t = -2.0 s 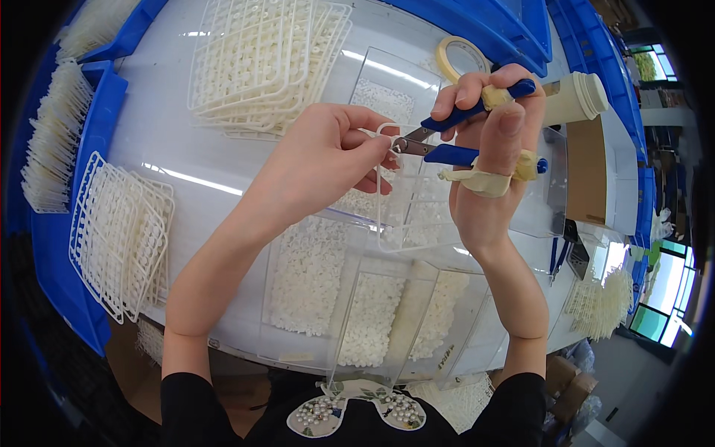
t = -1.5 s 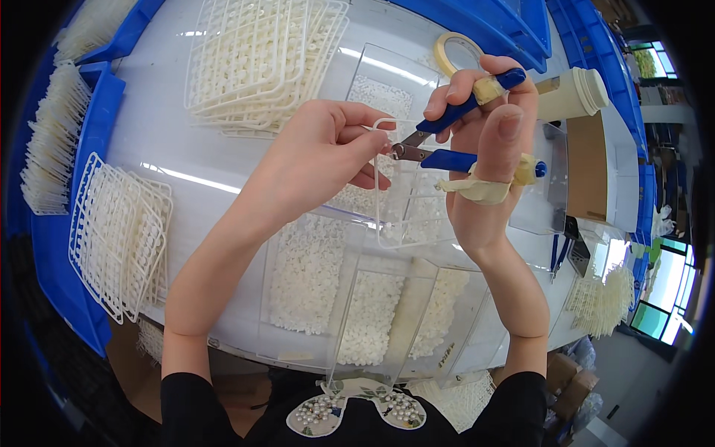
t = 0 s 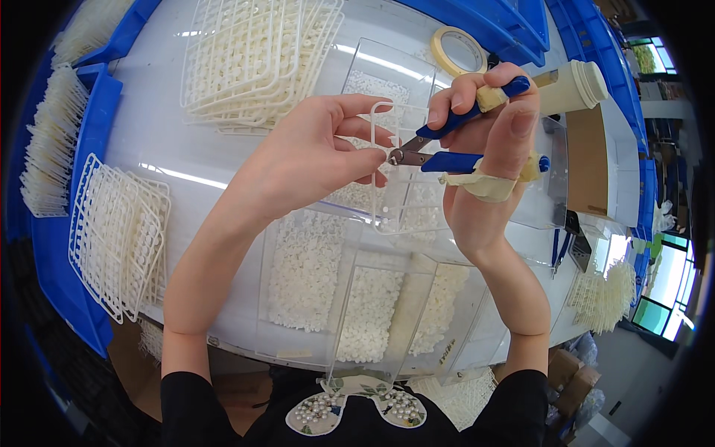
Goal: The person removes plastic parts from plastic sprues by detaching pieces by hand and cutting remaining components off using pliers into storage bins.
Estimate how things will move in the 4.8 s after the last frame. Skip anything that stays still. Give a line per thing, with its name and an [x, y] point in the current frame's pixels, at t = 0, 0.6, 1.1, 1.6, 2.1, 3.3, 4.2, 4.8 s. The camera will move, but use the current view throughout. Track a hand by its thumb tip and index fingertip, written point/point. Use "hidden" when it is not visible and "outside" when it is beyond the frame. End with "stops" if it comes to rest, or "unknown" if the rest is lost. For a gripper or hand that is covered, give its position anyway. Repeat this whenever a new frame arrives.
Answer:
blue-handled cutting pliers: [445, 143] [449, 149] [447, 147] [445, 155] [445, 160] [495, 150] [527, 226] [527, 232]
white plastic sprue frame: [422, 173] [420, 171] [418, 167] [418, 166] [418, 165] [439, 150] [485, 188] [486, 188]
left hand: [385, 153]/[384, 109] [384, 152]/[383, 109] [381, 162]/[379, 104] [381, 168]/[380, 103] [379, 167]/[378, 98] [401, 169]/[402, 101] [456, 213]/[456, 126] [454, 216]/[458, 126]
right hand: [515, 107]/[489, 75] [517, 102]/[489, 64] [516, 112]/[480, 69] [516, 109]/[478, 75] [499, 100]/[466, 71] [585, 114]/[530, 56] [557, 221]/[550, 178] [562, 226]/[550, 183]

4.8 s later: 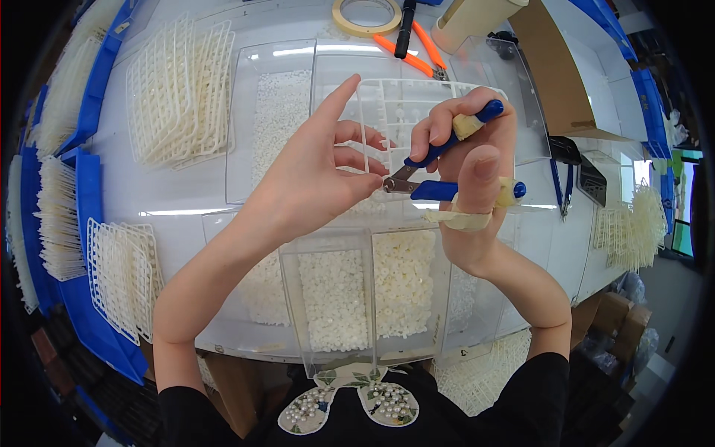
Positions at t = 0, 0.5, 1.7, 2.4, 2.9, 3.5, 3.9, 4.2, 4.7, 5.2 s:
blue-handled cutting pliers: [435, 171] [447, 151] [181, 74] [335, 396] [354, 403] [315, 396] [279, 324] [261, 293] [278, 266] [273, 269]
white plastic sprue frame: [425, 136] [428, 125] [114, 279] stops
white plastic sprue frame: [170, 92] [170, 92] [159, 101] [221, 326] [222, 377] [219, 387] [185, 334] [186, 311] [195, 275] [185, 275]
left hand: [378, 178]/[358, 84] [375, 152]/[367, 85] [119, 323]/[108, 312] [208, 351]/[197, 302] [224, 400]/[194, 362] [218, 401]/[187, 369] [187, 363]/[157, 328] [181, 335]/[159, 297] [186, 302]/[172, 261] [181, 298]/[166, 258]
right hand: [469, 146]/[461, 99] [544, 166]/[482, 45] [180, 94]/[179, 87] [316, 380]/[306, 398] [319, 409]/[309, 390] [280, 409]/[292, 392] [238, 348]/[270, 323] [226, 315]/[274, 301] [252, 296]/[279, 271] [244, 300]/[263, 277]

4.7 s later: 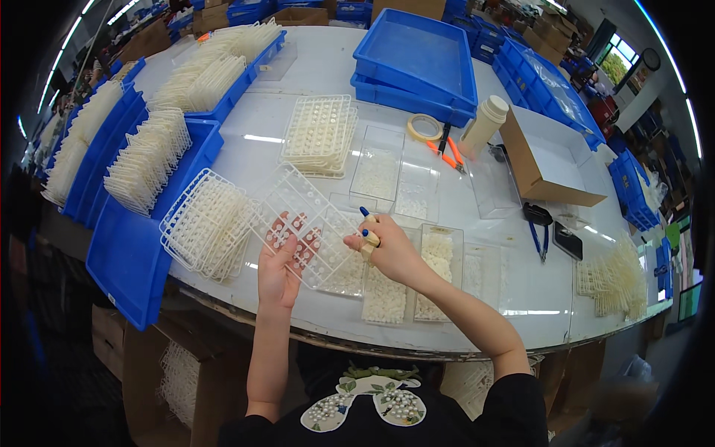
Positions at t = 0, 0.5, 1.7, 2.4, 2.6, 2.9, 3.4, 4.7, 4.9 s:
blue-handled cutting pliers: [368, 230] [368, 227] [376, 234] [369, 230] [368, 231] [365, 230] [390, 240] [426, 273] [426, 273]
white plastic sprue frame: [305, 226] [299, 221] [306, 228] [298, 230] [301, 230] [301, 232] [323, 231] [365, 257] [365, 258]
left hand: [292, 236]/[288, 214] [287, 235]/[282, 212] [295, 246]/[290, 223] [289, 246]/[284, 224] [293, 246]/[288, 224] [294, 248]/[290, 227] [312, 250]/[311, 226] [353, 273]/[349, 253] [353, 274]/[349, 254]
right hand: [346, 243]/[362, 241] [345, 238]/[353, 238] [356, 246]/[362, 241] [348, 245]/[351, 241] [349, 244]/[354, 245] [346, 241]/[355, 243] [367, 253]/[370, 245] [403, 283]/[411, 280] [400, 285]/[413, 284]

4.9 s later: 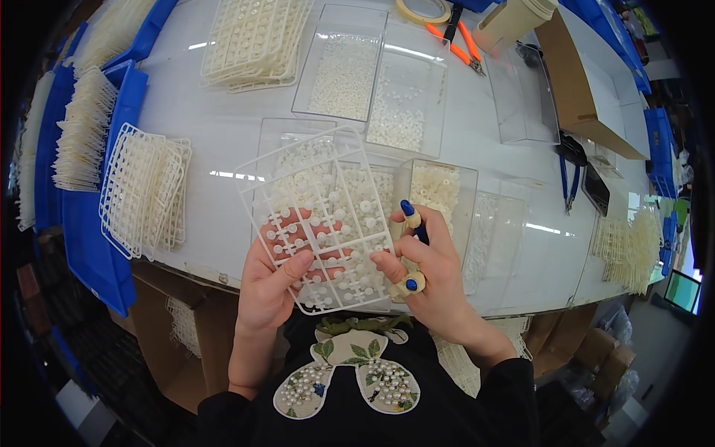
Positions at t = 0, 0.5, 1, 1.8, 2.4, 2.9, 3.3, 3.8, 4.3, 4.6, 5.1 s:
blue-handled cutting pliers: [416, 244] [416, 250] [423, 248] [476, 247] [518, 259] [515, 259] [515, 247] [515, 246] [526, 256] [540, 273] [551, 278]
white plastic sprue frame: [322, 220] [326, 227] [327, 228] [339, 237] [409, 233] [407, 239] [403, 239] [404, 238] [419, 248] [444, 257] [471, 263]
left hand: [304, 250]/[301, 210] [311, 260]/[313, 219] [308, 261]/[306, 217] [322, 252]/[314, 201] [397, 248]/[383, 197] [396, 255]/[384, 206] [393, 256]/[380, 209] [393, 258]/[382, 210] [406, 268]/[398, 220] [430, 276]/[424, 228] [464, 277]/[463, 232]
right hand: [375, 263]/[394, 257] [376, 272]/[385, 252] [389, 266]/[392, 257] [440, 251]/[452, 196] [562, 306]/[550, 225] [546, 310]/[539, 248] [562, 295]/[544, 214] [557, 297]/[542, 228] [576, 328]/[572, 231] [573, 343]/[577, 261] [583, 294]/[567, 261]

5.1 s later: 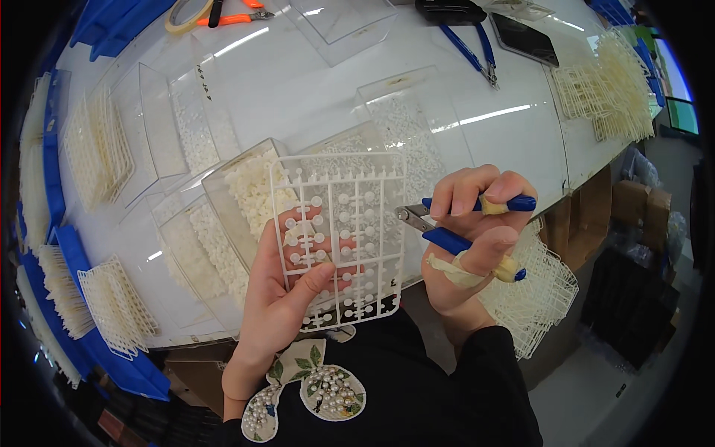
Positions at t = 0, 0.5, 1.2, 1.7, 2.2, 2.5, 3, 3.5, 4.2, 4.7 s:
blue-handled cutting pliers: [447, 223] [462, 209] [492, 208] [505, 192] [313, 177] [184, 35] [94, 116] [90, 129] [86, 136] [86, 140]
white plastic sprue frame: [340, 240] [338, 240] [368, 230] [398, 219] [170, 245] [165, 166] [162, 125] [154, 134] stops
left hand: [332, 265]/[312, 209] [330, 265]/[310, 211] [363, 258]/[339, 195] [386, 237]/[382, 184] [135, 292]/[124, 228] [114, 195]/[124, 164] [124, 140]/[139, 128] stops
right hand: [512, 243]/[488, 170] [550, 256]/[512, 140] [580, 250]/[543, 167] [582, 217]/[567, 146] [289, 180]/[294, 200] [165, 60]/[188, 64] [65, 118]/[84, 59] [68, 123]/[81, 80] [57, 129]/[77, 80] [62, 136]/[77, 91]

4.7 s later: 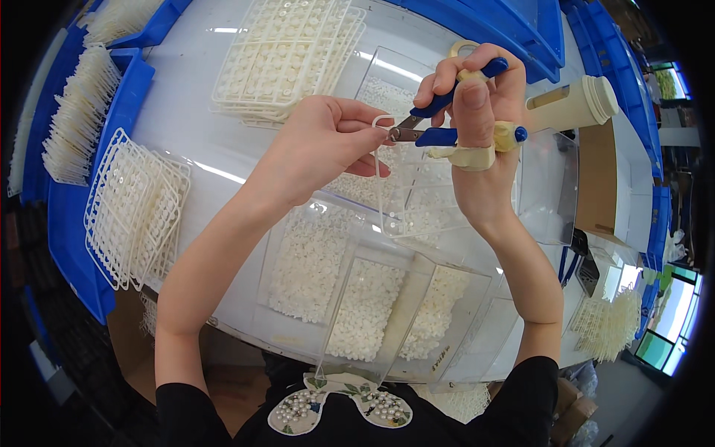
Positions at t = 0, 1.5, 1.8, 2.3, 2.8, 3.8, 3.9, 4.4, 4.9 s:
blue-handled cutting pliers: [435, 122] [441, 129] [443, 131] [443, 136] [443, 137] [449, 147] [442, 148] [441, 148] [457, 145]
white plastic sprue frame: [427, 177] [427, 168] [426, 168] [426, 168] [426, 169] [426, 166] [426, 166] [430, 161] [435, 157]
left hand: [395, 128]/[389, 128] [396, 138]/[388, 118] [397, 138]/[389, 118] [393, 136]/[387, 115] [389, 149]/[384, 121] [394, 144]/[389, 118] [394, 144]/[387, 122] unknown
right hand: [454, 86]/[464, 51] [484, 83]/[473, 61] [479, 86]/[475, 62] [481, 89]/[466, 57] [469, 90]/[469, 65] [484, 88]/[469, 68] [466, 96]/[461, 69] [493, 86]/[453, 68] [537, 89]/[485, 74]

